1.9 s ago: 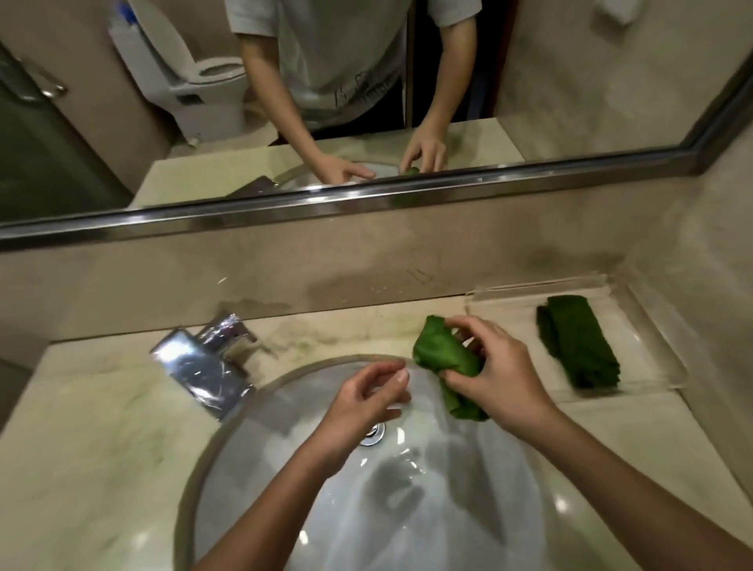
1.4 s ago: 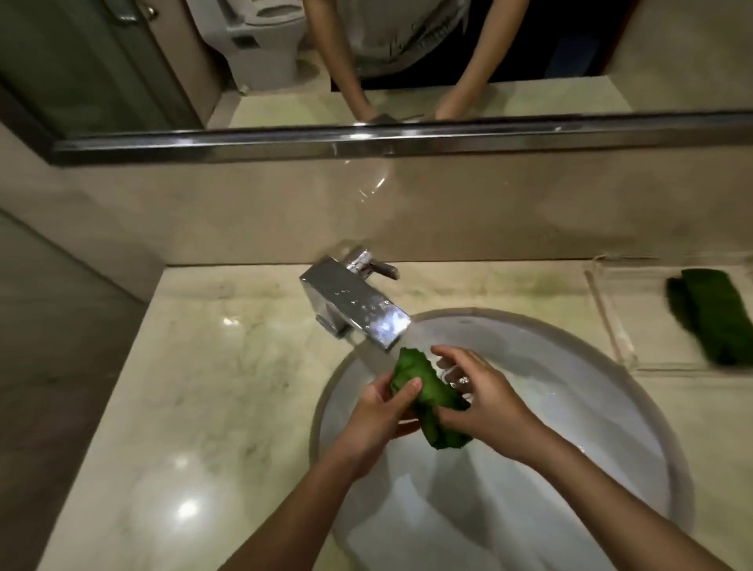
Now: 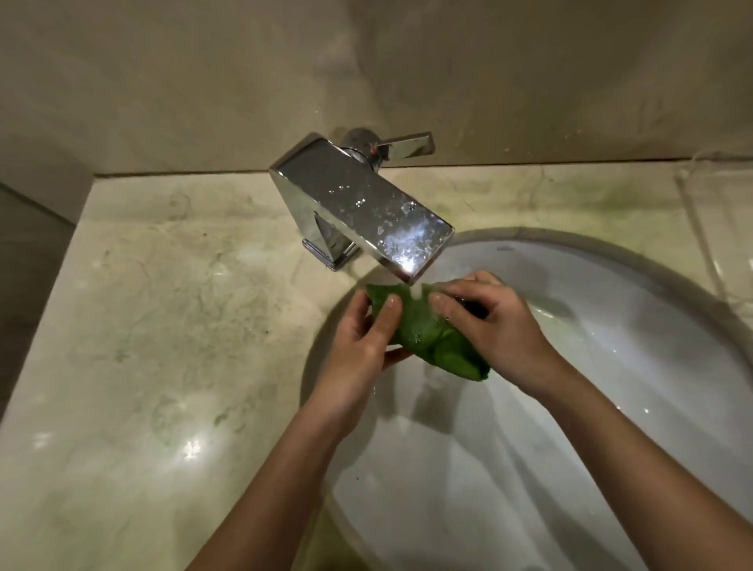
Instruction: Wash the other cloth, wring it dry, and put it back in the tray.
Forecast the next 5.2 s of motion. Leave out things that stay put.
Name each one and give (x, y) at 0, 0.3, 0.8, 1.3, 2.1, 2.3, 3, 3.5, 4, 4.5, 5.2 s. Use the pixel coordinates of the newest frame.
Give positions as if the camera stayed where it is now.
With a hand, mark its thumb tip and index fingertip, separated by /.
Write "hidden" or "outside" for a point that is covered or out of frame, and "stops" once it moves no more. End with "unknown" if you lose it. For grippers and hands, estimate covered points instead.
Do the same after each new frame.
green cloth: (428, 331) (435, 330) (454, 336) (440, 323) (407, 342) (403, 337) (434, 321) (435, 317) (418, 320) (435, 313) (394, 329)
left hand: (401, 296)/(408, 283) (400, 292)/(412, 287) (406, 324)/(419, 307) (420, 321)/(423, 293) (399, 291)/(415, 315) (396, 286)/(409, 304) (407, 288)/(411, 296) (403, 292)/(428, 314) (407, 290)/(432, 304) (403, 287)/(424, 318) (398, 284)/(413, 297)
right hand: (432, 296)/(423, 292) (447, 282)/(429, 302) (438, 339)/(420, 313) (463, 291)/(449, 277) (411, 281)/(407, 318) (413, 278)/(412, 320) (451, 275)/(422, 296) (431, 255)/(445, 303) (426, 261)/(431, 316) (440, 248)/(427, 282) (409, 287)/(405, 336)

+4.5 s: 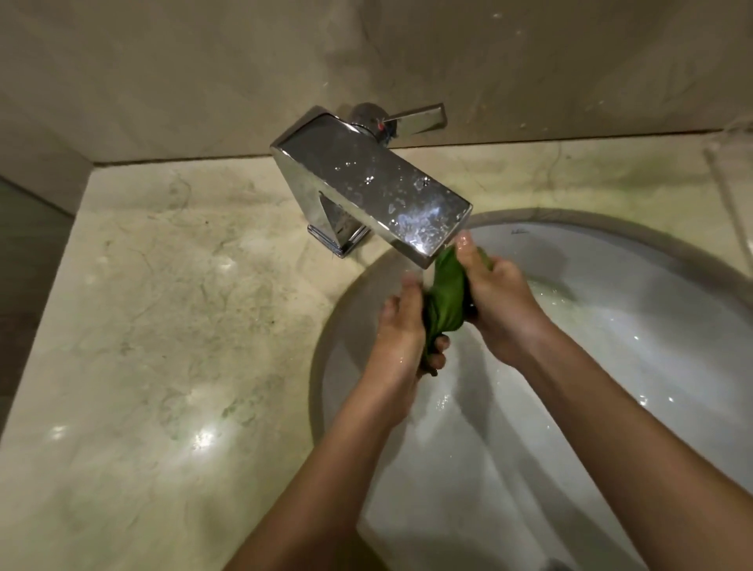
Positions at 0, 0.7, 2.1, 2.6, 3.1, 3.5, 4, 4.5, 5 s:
green cloth: (447, 300) (405, 317) (455, 299) (419, 315) (445, 308) (437, 324) (407, 334) (448, 321) (417, 334)
left hand: (414, 274)/(436, 305) (409, 270)/(425, 283) (423, 291)/(424, 296) (409, 275)/(427, 287) (404, 272)/(429, 281) (419, 283)/(436, 298) (397, 275)/(417, 294) (391, 285)/(432, 289) (419, 284)/(444, 305)
right hand: (452, 232)/(438, 268) (421, 273)/(417, 324) (459, 261)/(456, 258) (416, 275)/(424, 324) (445, 246)/(431, 268) (455, 240)/(444, 287) (416, 279)/(413, 326) (471, 255)/(464, 271) (423, 263)/(426, 314)

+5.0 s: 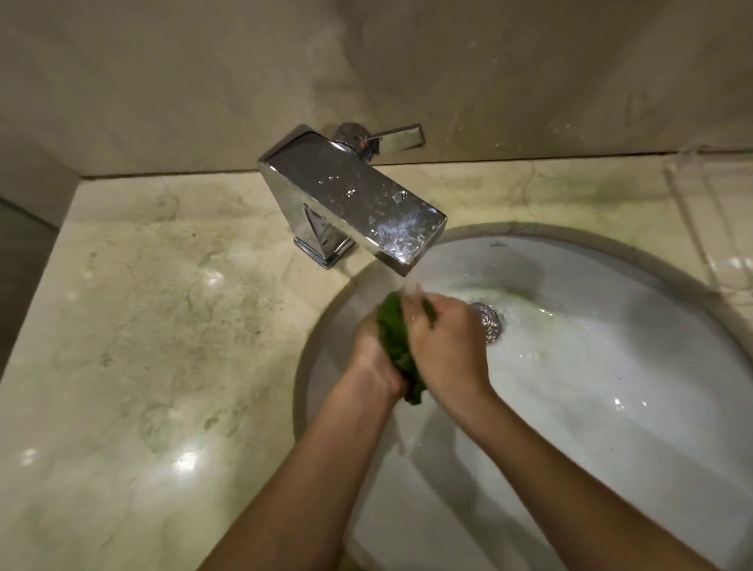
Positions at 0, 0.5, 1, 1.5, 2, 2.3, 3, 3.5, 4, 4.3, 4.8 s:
green cloth: (400, 344) (422, 326) (427, 328) (400, 343) (441, 331) (422, 345) (406, 335) (437, 330) (406, 341) (411, 340) (437, 355)
chrome faucet lever: (398, 139) (398, 139) (398, 139) (398, 139) (398, 139) (398, 139) (398, 139) (398, 139) (398, 139) (398, 145) (395, 154)
left hand: (403, 296)/(425, 314) (382, 288)/(431, 306) (403, 288)/(433, 300) (399, 300)/(418, 323) (409, 303)/(426, 324) (381, 297)/(418, 306) (388, 296)/(410, 312) (407, 315)/(391, 306) (425, 293)/(418, 296) (423, 309)/(418, 301) (431, 377)/(442, 350)
right hand: (405, 275)/(409, 323) (445, 237)/(414, 273) (449, 242)/(436, 277) (417, 264)/(407, 295) (463, 237)/(448, 279) (460, 270)/(452, 303) (420, 263)/(408, 294) (469, 241)/(446, 273) (463, 196)/(438, 201) (447, 125)/(410, 136) (457, 266)/(436, 269)

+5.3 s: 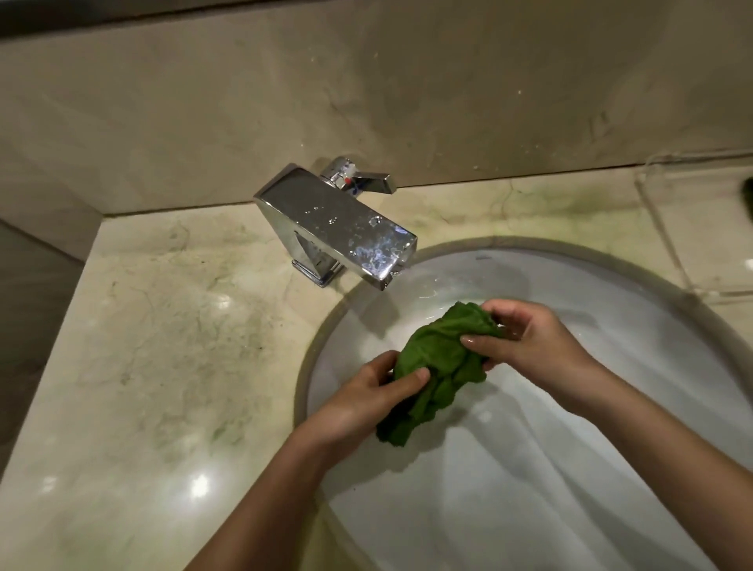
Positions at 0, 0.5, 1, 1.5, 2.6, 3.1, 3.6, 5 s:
green cloth: (438, 369) (420, 374) (434, 371) (458, 390) (453, 363) (481, 386) (468, 365) (468, 386)
left hand: (430, 372)/(432, 367) (432, 357)/(432, 344) (430, 388)/(402, 293) (441, 379)/(440, 353) (452, 381)/(443, 384) (470, 321)/(481, 318) (459, 363)/(455, 361) (455, 360)/(474, 346)
right hand: (459, 339)/(460, 329) (438, 431)/(415, 385) (433, 371)/(437, 360) (473, 343)/(437, 370) (475, 367)/(468, 353) (459, 387)/(447, 405) (468, 359)/(481, 358) (459, 419)/(477, 409)

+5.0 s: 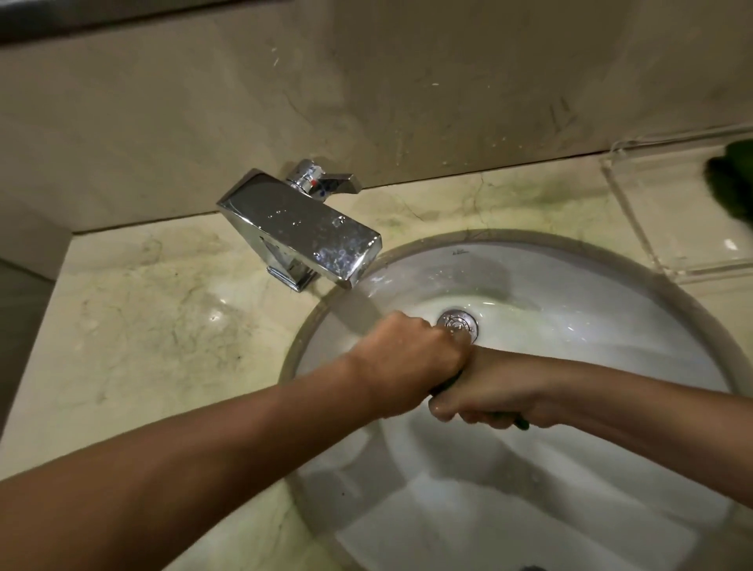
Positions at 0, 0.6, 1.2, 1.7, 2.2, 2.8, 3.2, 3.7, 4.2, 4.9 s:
green cloth: (448, 383) (440, 359) (437, 354) (452, 372) (444, 374) (434, 363) (434, 369) (460, 351) (437, 363) (442, 362)
left hand: (435, 357)/(453, 342) (452, 397)/(436, 383) (438, 377)/(420, 376) (426, 359)/(439, 337) (420, 361)/(423, 358) (426, 392)/(409, 371) (430, 399)/(411, 375) (439, 352)/(433, 331) (434, 326)/(427, 316) (418, 326)/(439, 324)
right hand: (441, 416)/(457, 405) (478, 356)/(467, 355) (469, 351)/(462, 349) (457, 401)/(439, 384) (432, 405)/(451, 397) (466, 353)/(453, 349) (482, 379)/(467, 368) (433, 378)/(428, 344) (453, 335)/(438, 318) (453, 343)/(442, 315)

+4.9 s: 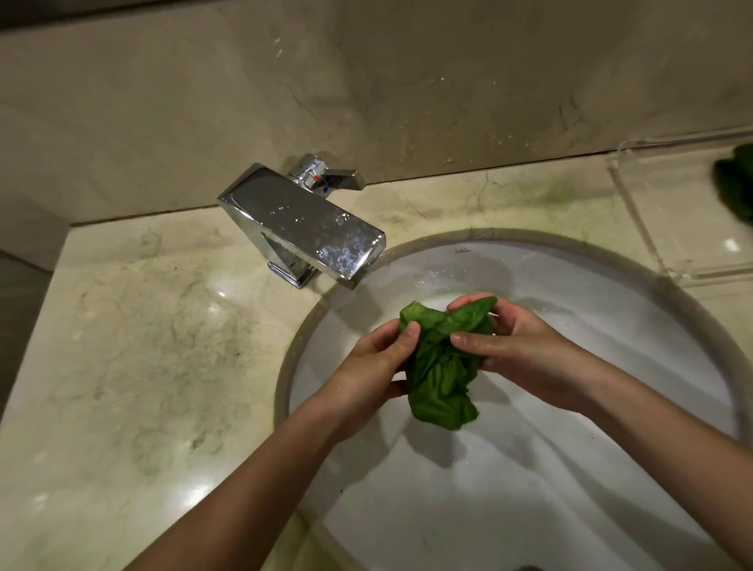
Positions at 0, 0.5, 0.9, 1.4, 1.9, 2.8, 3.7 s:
green cloth: (444, 360) (448, 358) (448, 355) (462, 341) (495, 333) (478, 351) (622, 309)
left hand: (420, 324)/(441, 322) (415, 329)/(433, 328) (419, 308)/(439, 316) (436, 319)/(457, 315) (456, 325)/(476, 300) (450, 338)/(462, 297) (615, 276)/(595, 234)
right hand: (455, 342)/(445, 312) (470, 344)/(452, 319) (462, 346)/(448, 319) (475, 336)/(463, 320) (527, 316)/(504, 294) (512, 371)/(496, 331) (639, 288)/(606, 272)

